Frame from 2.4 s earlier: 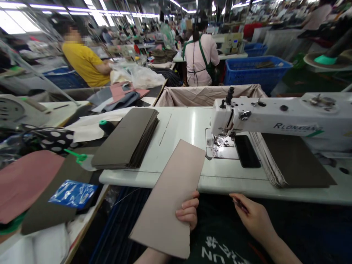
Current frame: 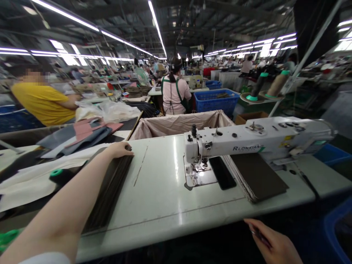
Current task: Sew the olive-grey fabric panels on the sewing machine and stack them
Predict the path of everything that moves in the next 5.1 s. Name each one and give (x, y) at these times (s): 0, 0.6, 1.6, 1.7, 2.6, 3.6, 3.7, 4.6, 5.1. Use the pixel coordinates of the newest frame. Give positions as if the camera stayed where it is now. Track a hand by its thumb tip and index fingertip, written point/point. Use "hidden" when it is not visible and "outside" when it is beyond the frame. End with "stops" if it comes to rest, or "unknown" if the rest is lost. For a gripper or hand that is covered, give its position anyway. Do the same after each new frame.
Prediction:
olive-grey fabric panel: (257, 175) (257, 175) (257, 175) (258, 169) (179, 205) (185, 212) (186, 211) (187, 208) (186, 207)
small thread snips: (261, 236) (278, 203) (270, 202) (271, 196) hidden hidden hidden hidden hidden
right hand: (254, 237)/(246, 223) (270, 200)/(265, 185) (267, 198)/(256, 184) (279, 199)/(264, 185) (197, 183)/(191, 172) (201, 183)/(195, 174) stops

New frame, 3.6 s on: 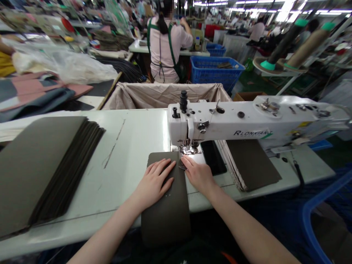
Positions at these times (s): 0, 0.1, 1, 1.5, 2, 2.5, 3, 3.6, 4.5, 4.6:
olive-grey fabric panel: (166, 199) (167, 198) (168, 196) (167, 195) (168, 186) (168, 173) (168, 159) (164, 145) (161, 132) (161, 131)
left hand: (172, 178)/(176, 163) (173, 177)/(178, 162) (176, 177)/(179, 161) (174, 175)/(179, 161) (172, 174)/(177, 163) (172, 174)/(178, 163) (172, 173)/(177, 163) (172, 173)/(177, 162) (172, 170)/(174, 155) (172, 170)/(174, 155)

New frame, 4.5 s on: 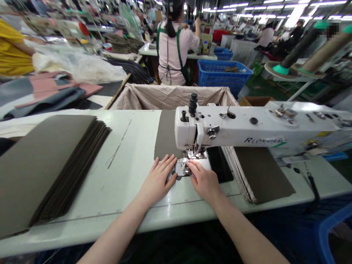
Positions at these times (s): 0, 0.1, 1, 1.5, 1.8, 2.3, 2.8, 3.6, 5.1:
olive-grey fabric panel: (167, 134) (167, 134) (167, 134) (167, 135) (164, 154) (139, 218) (163, 209) (163, 210) (35, 167)
small thread snips: hidden hidden hidden hidden hidden (222, 255) (223, 226) (222, 221) (282, 235)
left hand: (176, 175)/(179, 159) (176, 175)/(179, 159) (176, 175)/(177, 158) (176, 175)/(175, 156) (167, 167)/(161, 155) (132, 223)/(143, 202) (158, 210)/(170, 193) (158, 210)/(169, 194) (33, 154)/(4, 144)
right hand: (194, 175)/(187, 163) (194, 175)/(188, 163) (194, 175)/(187, 164) (193, 176)/(188, 165) (193, 177)/(188, 166) (228, 263)/(217, 246) (225, 234)/(225, 233) (225, 228)/(223, 230) (271, 230)/(265, 208)

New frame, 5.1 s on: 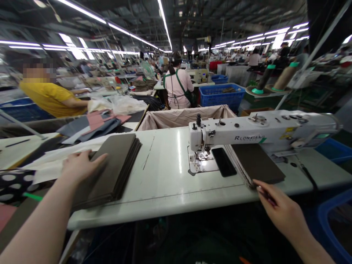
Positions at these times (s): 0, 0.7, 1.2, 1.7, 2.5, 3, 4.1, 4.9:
olive-grey fabric panel: (257, 163) (256, 156) (203, 217) (236, 240) (190, 201) (193, 194) (191, 192) (188, 185)
small thread snips: (266, 195) (273, 174) hidden hidden hidden hidden hidden hidden
left hand: (111, 156)/(96, 152) (160, 175)/(159, 163) (201, 189)/(201, 177) (185, 209)/(195, 201) (189, 190)/(191, 174) (196, 177)/(197, 164) (194, 175)/(196, 163) (192, 172)/(195, 164)
right hand: (259, 193)/(255, 181) (273, 178)/(266, 169) (202, 257)/(196, 252) unknown

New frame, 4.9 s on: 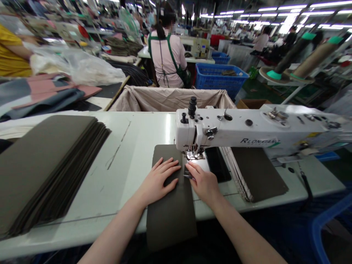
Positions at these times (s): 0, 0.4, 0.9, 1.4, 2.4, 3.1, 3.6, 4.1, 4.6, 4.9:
olive-grey fabric panel: (171, 194) (171, 181) (171, 165) (168, 150) (166, 135) (167, 135) (168, 137) (145, 211) (160, 215) (165, 216)
small thread snips: hidden hidden hidden hidden hidden hidden hidden (200, 182) (231, 224) (225, 223)
left hand: (176, 179)/(182, 168) (176, 179)/(183, 168) (174, 178)/(182, 168) (175, 177)/(182, 168) (177, 176)/(180, 162) (176, 176)/(179, 160) (175, 172)/(174, 156) (145, 215)/(151, 193) (182, 211)/(186, 191) (204, 223)/(212, 212)
right hand: (193, 177)/(187, 165) (193, 177)/(187, 165) (194, 177)/(187, 165) (194, 178)/(187, 165) (194, 178)/(187, 165) (194, 178)/(187, 165) (193, 178)/(188, 166) (203, 188)/(197, 180) (231, 230)/(227, 229) (226, 232)/(224, 228)

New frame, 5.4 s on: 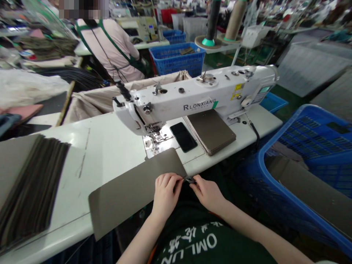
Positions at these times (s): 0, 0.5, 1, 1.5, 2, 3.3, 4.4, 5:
olive-grey fabric panel: (139, 189) (139, 190) (145, 199) (73, 203) outside outside stops
olive-grey fabric panel: (212, 131) (212, 131) (212, 131) (212, 131) (212, 131) (147, 192) (155, 185) (153, 186)
small thread snips: (190, 180) (188, 177) (184, 183) (202, 169) (215, 157) hidden hidden hidden
left hand: (181, 182)/(182, 181) (180, 186)/(180, 187) (129, 194)/(124, 196) unknown
right hand: (193, 185)/(194, 185) (193, 180)/(194, 183) (185, 185)/(180, 172) (200, 170)/(196, 157) (213, 156)/(208, 143) (161, 157)/(153, 148) stops

